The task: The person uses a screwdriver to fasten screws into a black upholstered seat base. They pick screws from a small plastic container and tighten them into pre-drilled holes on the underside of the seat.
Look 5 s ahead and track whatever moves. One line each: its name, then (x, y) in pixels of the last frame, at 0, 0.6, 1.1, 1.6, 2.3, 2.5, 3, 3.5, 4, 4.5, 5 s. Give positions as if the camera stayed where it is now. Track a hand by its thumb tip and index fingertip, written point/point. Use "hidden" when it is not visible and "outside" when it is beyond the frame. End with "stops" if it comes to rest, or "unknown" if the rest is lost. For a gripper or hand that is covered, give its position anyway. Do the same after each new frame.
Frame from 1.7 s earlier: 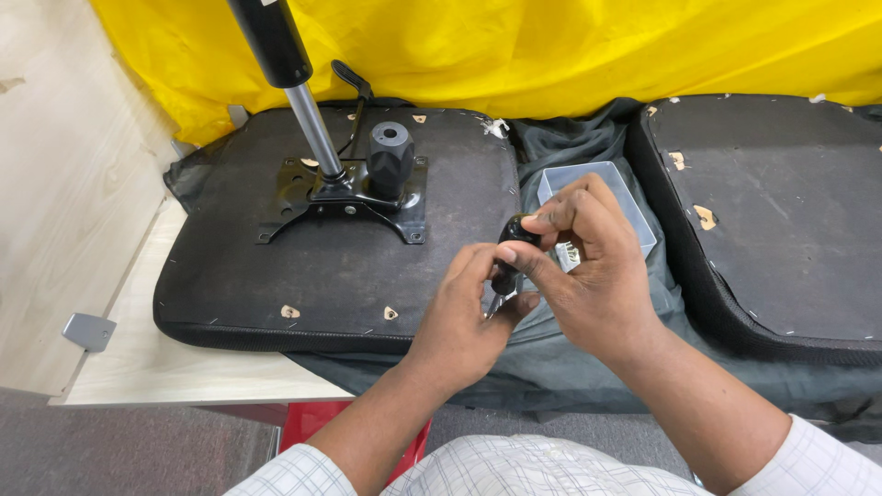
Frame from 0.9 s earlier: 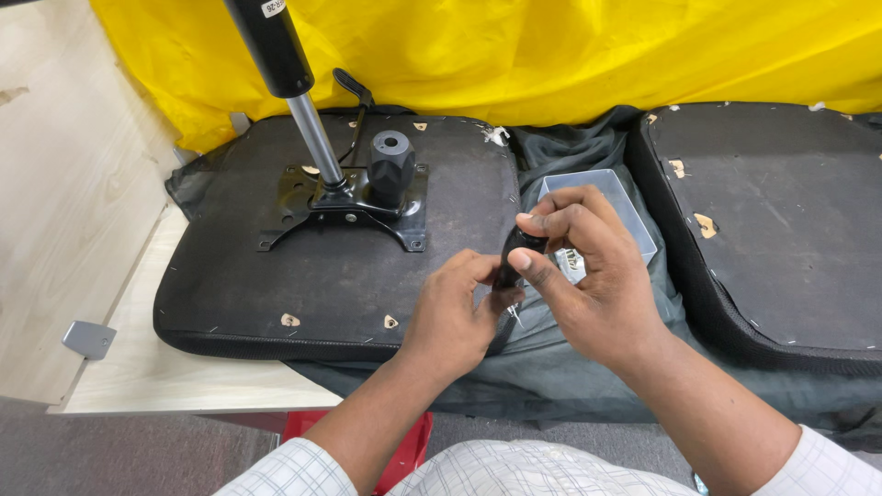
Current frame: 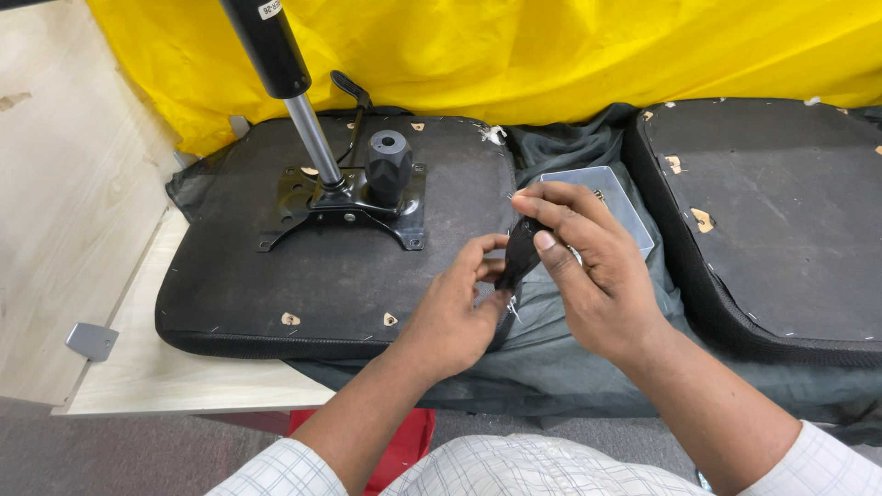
black-handled screwdriver: (514, 266) (496, 267) (501, 269) (502, 267) (502, 271) (491, 263) (495, 265) (498, 273) (505, 270) (503, 275) (498, 266)
left hand: (513, 290)/(514, 241) (501, 286)/(507, 249) (518, 288)/(497, 248) (523, 299)/(508, 273) (521, 302)/(507, 271) (481, 284)/(499, 259) (474, 329)/(473, 303) (497, 331)/(486, 322) stops
right hand: (539, 240)/(519, 206) (509, 251)/(507, 227) (492, 264)/(517, 240) (513, 249)/(526, 235) (500, 258)/(527, 243) (508, 247)/(508, 233) (512, 243)/(512, 213) (497, 261)/(502, 225) (498, 255)/(521, 233) (488, 266)/(524, 240) (500, 250)/(512, 221)

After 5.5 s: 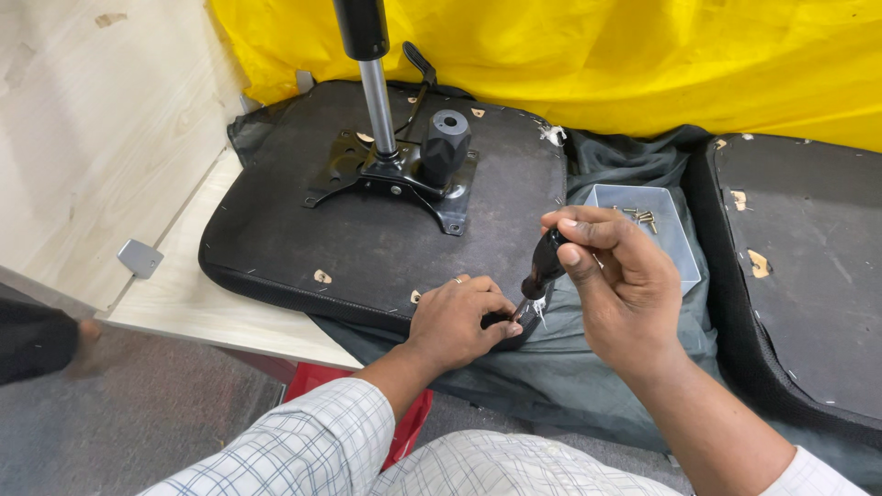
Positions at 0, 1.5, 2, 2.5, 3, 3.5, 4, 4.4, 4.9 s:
right hand: (562, 251)/(565, 235) (550, 250)/(535, 228) (542, 248)/(556, 210) (544, 270)/(524, 235) (529, 259)/(543, 219) (542, 250)/(527, 214) (529, 244)/(540, 211) (528, 259)/(516, 219) (524, 251)/(547, 207)

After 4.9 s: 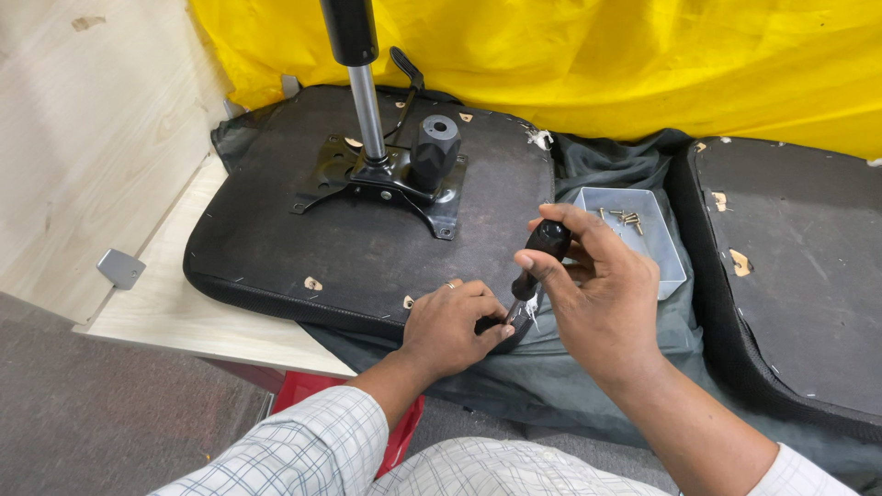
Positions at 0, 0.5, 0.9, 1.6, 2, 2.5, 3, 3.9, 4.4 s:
right hand: (519, 257)/(541, 213) (539, 261)/(533, 249) (563, 220)/(543, 257) (552, 220)/(526, 248) (562, 205)/(551, 236) (566, 202)/(546, 229) (549, 226)/(542, 262) (554, 210)/(545, 247) (548, 197)/(540, 242)

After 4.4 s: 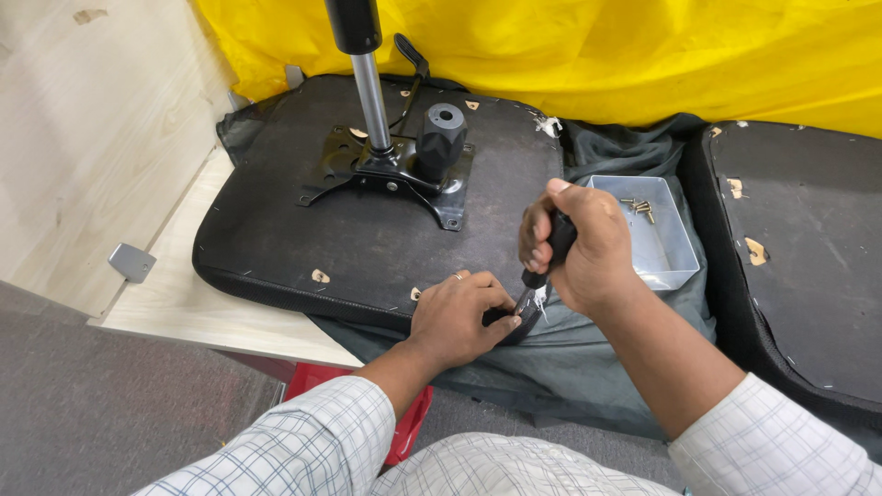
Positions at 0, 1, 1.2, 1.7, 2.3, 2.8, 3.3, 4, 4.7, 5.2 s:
black-handled screwdriver: (542, 266) (540, 272) (544, 260) (532, 282) (541, 278) (520, 274) (520, 275) (523, 264) (533, 265) (630, 317)
right hand: (559, 185)/(550, 232) (547, 206)/(545, 245) (566, 184)/(556, 218) (546, 223)/(533, 265) (547, 216)/(544, 253) (529, 200)/(518, 245) (534, 201)/(519, 250) (524, 191)/(521, 231) (549, 187)/(533, 227) (637, 246)/(623, 282)

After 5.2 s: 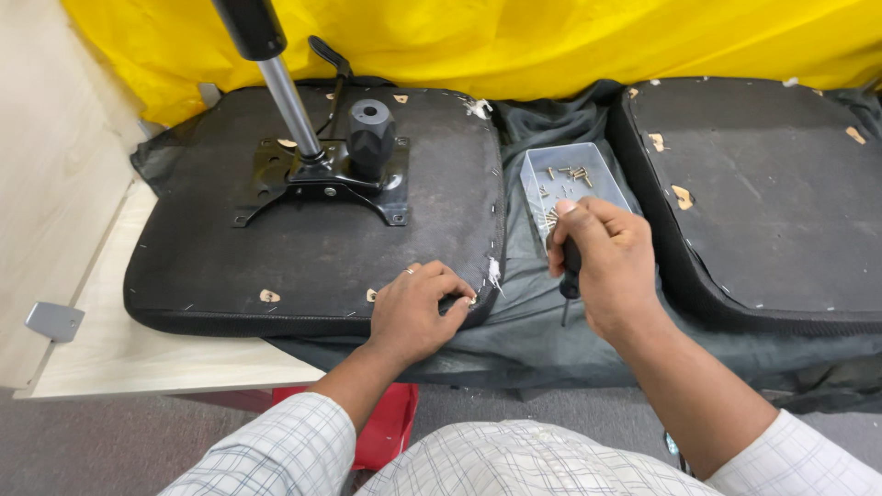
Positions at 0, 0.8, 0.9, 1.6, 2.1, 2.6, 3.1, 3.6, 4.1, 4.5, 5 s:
black-handled screwdriver: (571, 273) hidden hidden (629, 391) hidden hidden hidden (657, 402) (648, 399) (642, 397) (626, 398)
small brass screw: hidden hidden hidden hidden hidden hidden hidden hidden hidden (535, 277) (460, 278)
left hand: (468, 302)/(466, 300) (465, 306)/(466, 302) (468, 313)/(470, 304) (556, 243)/(554, 239) (534, 242)/(531, 232) (532, 249)/(530, 238) (532, 237)/(527, 235) (559, 223)/(550, 221) (594, 273)/(587, 269) (543, 283)/(540, 271) (468, 282)/(462, 275)
right hand: (565, 205)/(559, 242) (512, 316)/(534, 345) (519, 317)/(547, 346) (572, 314)/(573, 333) (572, 331)/(580, 343) (580, 330)/(589, 341) (583, 320)/(588, 339) (581, 314)/(587, 339) (577, 310)/(581, 335) (577, 308)/(578, 330) (594, 304)/(593, 327)

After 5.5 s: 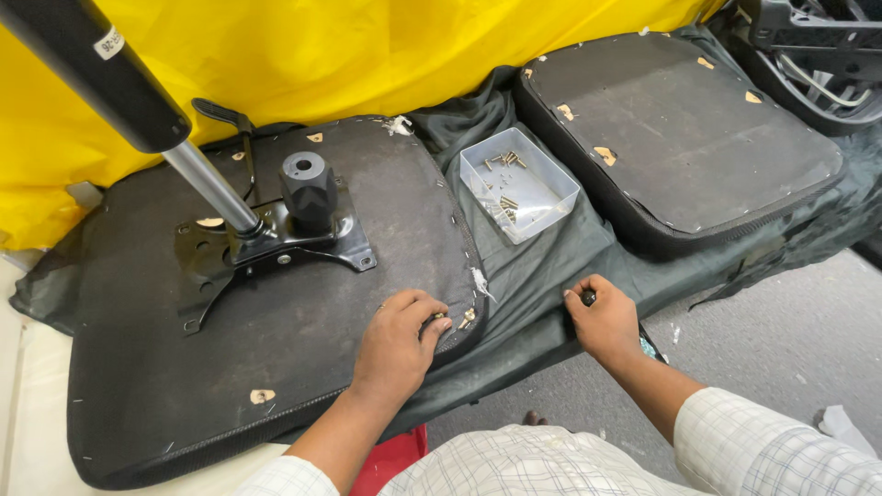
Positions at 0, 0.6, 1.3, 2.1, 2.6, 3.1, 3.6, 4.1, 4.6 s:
black-handled screwdriver: (588, 299) (558, 310) (489, 276) (437, 289) (401, 303) (389, 314) (390, 309) (383, 318) (351, 328)
small brass screw: (438, 316) (430, 305) (370, 339) (380, 348) stops
left hand: (447, 321)/(442, 309) (436, 307)/(430, 294) (370, 340)/(366, 329) (383, 357)/(378, 344) (383, 353)/(374, 341) (387, 352)/(376, 343) (382, 354)/(374, 345) stops
right hand: (567, 291)/(578, 297) (558, 300)/(578, 256) (502, 266)/(540, 207) (443, 282)/(474, 220) (406, 306)/(419, 245) (396, 318)/(399, 258) (399, 314)/(402, 251) (385, 324)/(379, 260) (337, 321)/(340, 288)

